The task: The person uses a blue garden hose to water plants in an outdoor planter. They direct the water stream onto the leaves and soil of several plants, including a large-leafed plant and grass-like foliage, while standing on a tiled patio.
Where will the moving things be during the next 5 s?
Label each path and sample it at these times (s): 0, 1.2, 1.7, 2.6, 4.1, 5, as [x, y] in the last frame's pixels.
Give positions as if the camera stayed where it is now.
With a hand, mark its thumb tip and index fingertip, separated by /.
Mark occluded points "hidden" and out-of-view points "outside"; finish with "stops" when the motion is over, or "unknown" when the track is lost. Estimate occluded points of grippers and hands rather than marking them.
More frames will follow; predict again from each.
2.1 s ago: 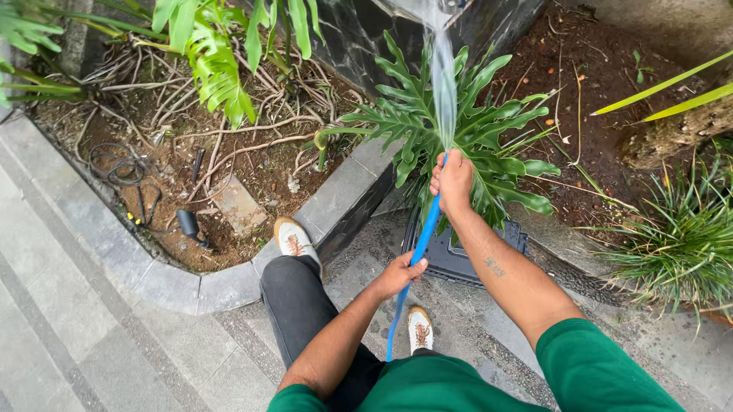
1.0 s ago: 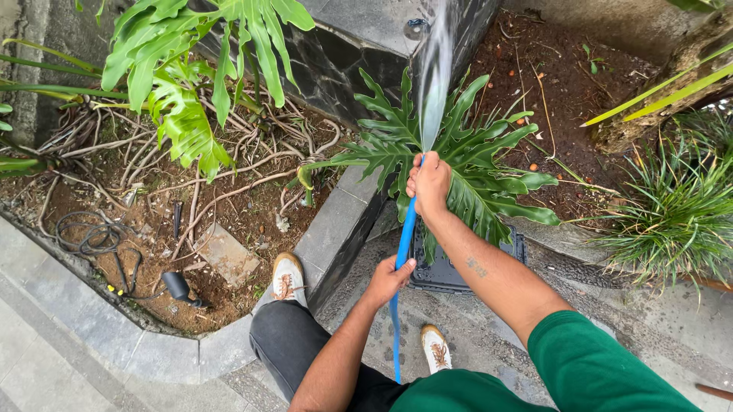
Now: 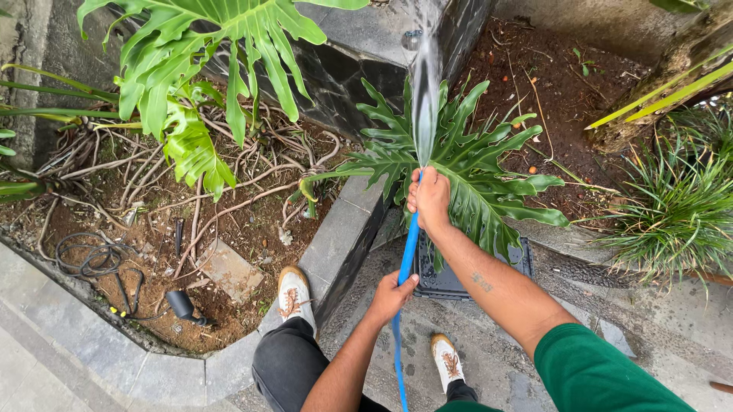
blue garden hose: [409, 252] [405, 255] [404, 254] [406, 256] [420, 253] [449, 266]
left hand: [417, 277]/[413, 288] [417, 277]/[412, 289] [417, 276]/[412, 288] [419, 276]/[414, 289] [431, 279]/[427, 289] [434, 295]/[431, 279]
right hand: [427, 170]/[415, 180] [415, 175]/[403, 186] [412, 175]/[402, 187] [413, 173]/[402, 188] [421, 173]/[415, 197] [455, 160]/[447, 179]

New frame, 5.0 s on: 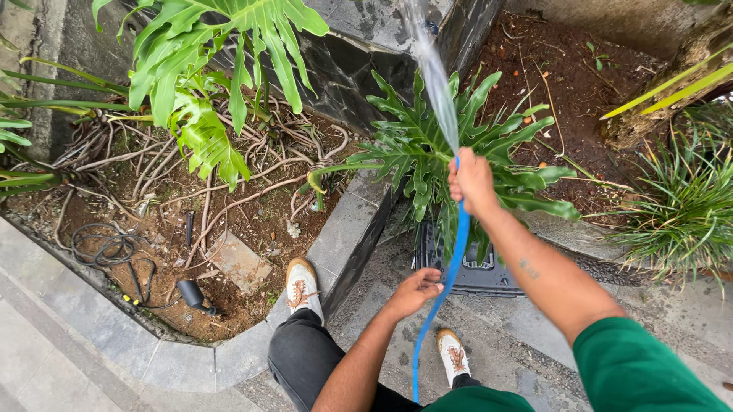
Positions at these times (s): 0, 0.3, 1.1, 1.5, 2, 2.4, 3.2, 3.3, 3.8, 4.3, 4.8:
blue garden hose: [457, 257] [491, 255] [461, 247] [469, 247] [482, 255] [484, 255] [488, 251] [487, 251] [477, 249] [474, 246] [471, 244]
left hand: [441, 287]/[438, 272] [419, 300]/[415, 295] [466, 288]/[463, 282] [461, 315]/[451, 326] [460, 320]/[447, 331] [460, 321]/[446, 331] [467, 319]/[453, 326] [465, 318]/[452, 327] [463, 316]/[451, 322] [464, 312]/[453, 319] [465, 310]/[452, 325]
right hand: [463, 153]/[455, 171] [490, 122]/[482, 143] [471, 133]/[465, 152] [481, 115]/[476, 135] [488, 135]/[481, 162] [492, 139]/[482, 163] [477, 134]/[472, 159] [475, 132]/[471, 157] [465, 128]/[460, 152] [455, 124]/[451, 147] [452, 121]/[445, 148]

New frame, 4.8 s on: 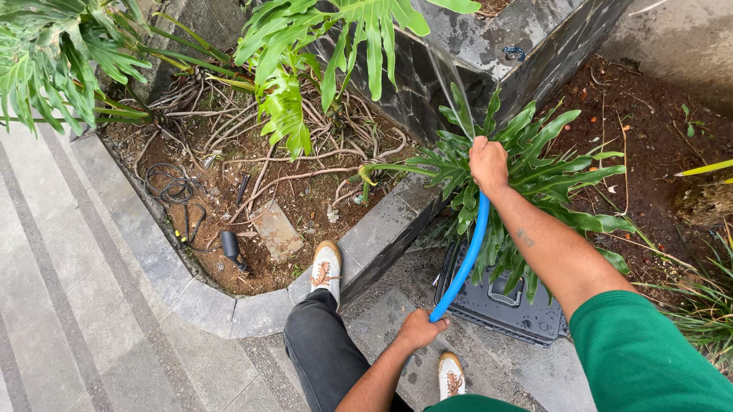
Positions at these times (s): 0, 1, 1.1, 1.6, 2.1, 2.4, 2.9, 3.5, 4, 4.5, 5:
blue garden hose: [471, 260] [468, 258] [468, 258] [466, 259] [465, 259] [468, 259] [473, 264] [476, 264] [475, 266] [480, 271] [487, 276]
right hand: [482, 137]/[470, 161] [479, 137]/[470, 156] [479, 137]/[471, 156] [480, 136]/[472, 154] [479, 136]/[471, 154] [484, 135]/[476, 153] [496, 139]/[487, 158] [495, 139]/[488, 158] [487, 140]/[481, 158] [493, 144]/[489, 163] [504, 150]/[499, 169]

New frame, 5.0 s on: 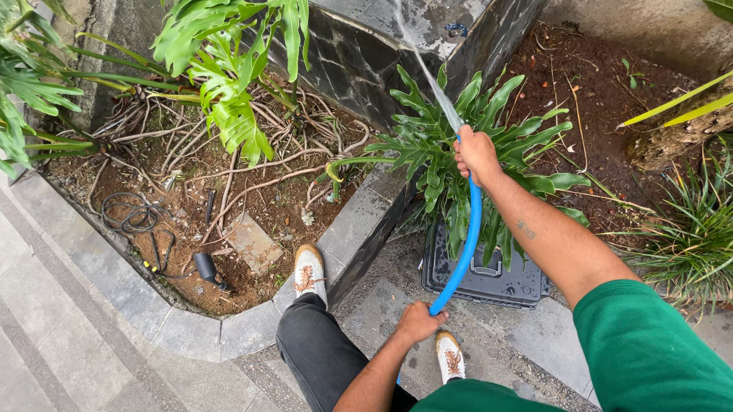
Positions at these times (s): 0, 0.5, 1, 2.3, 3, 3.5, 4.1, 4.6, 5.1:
right hand: [464, 131]/[461, 151] [476, 135]/[474, 155] [488, 137]/[487, 156] [509, 133]/[502, 149] [518, 134]/[508, 151] [525, 133]/[513, 149] stops

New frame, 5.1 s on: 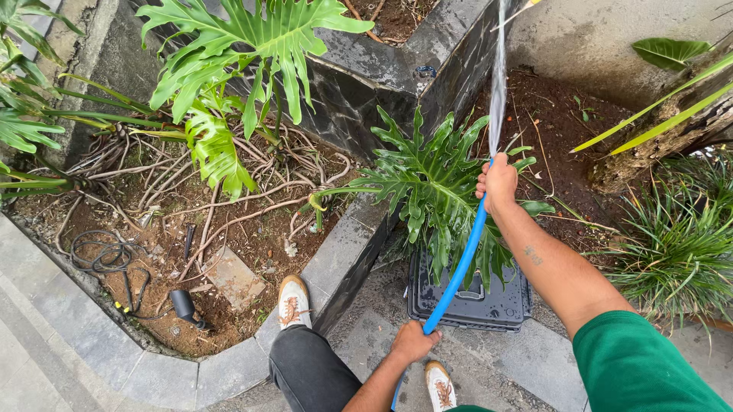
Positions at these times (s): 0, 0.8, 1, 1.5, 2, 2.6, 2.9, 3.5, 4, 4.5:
blue garden hose: [462, 270] [462, 278] [459, 302] [529, 385] outside outside outside outside outside outside
left hand: [440, 335]/[425, 342] [429, 337]/[416, 343] [428, 353]/[420, 355] outside outside outside outside outside outside outside
right hand: [498, 156]/[487, 171] [493, 163]/[487, 182] [495, 180]/[488, 202] [577, 258]/[569, 283] [647, 343]/[635, 364] [670, 335]/[656, 352] [673, 319]/[659, 338] [636, 299]/[625, 319] [554, 274]/[546, 292] [525, 279]/[510, 302]

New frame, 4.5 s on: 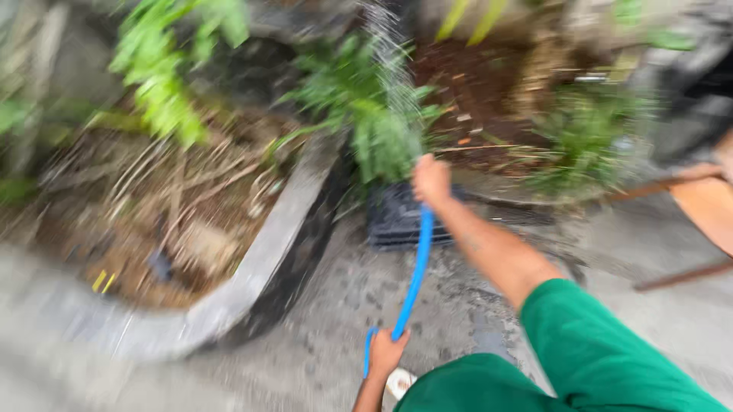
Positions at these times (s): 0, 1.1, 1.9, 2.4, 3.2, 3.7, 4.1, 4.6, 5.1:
blue garden hose: [419, 271] [436, 273] [418, 267] [397, 241] [381, 199] [366, 196] [352, 188] [342, 190] [337, 193]
left hand: [409, 330]/[399, 342] [409, 335]/[400, 341] [391, 330]/[383, 338] [371, 299]/[365, 308] [372, 264]/[366, 268] [353, 257]/[345, 264] [341, 247]/[333, 254] [335, 247]/[328, 257] [330, 247]/[322, 259]
right hand: [425, 156]/[419, 175] [451, 168]/[444, 184] [438, 159]/[430, 174] [422, 133]/[415, 148] [389, 104]/[384, 118] [375, 101]/[372, 116] [358, 96]/[354, 109] [348, 99]/[343, 111] [344, 100]/[339, 113]

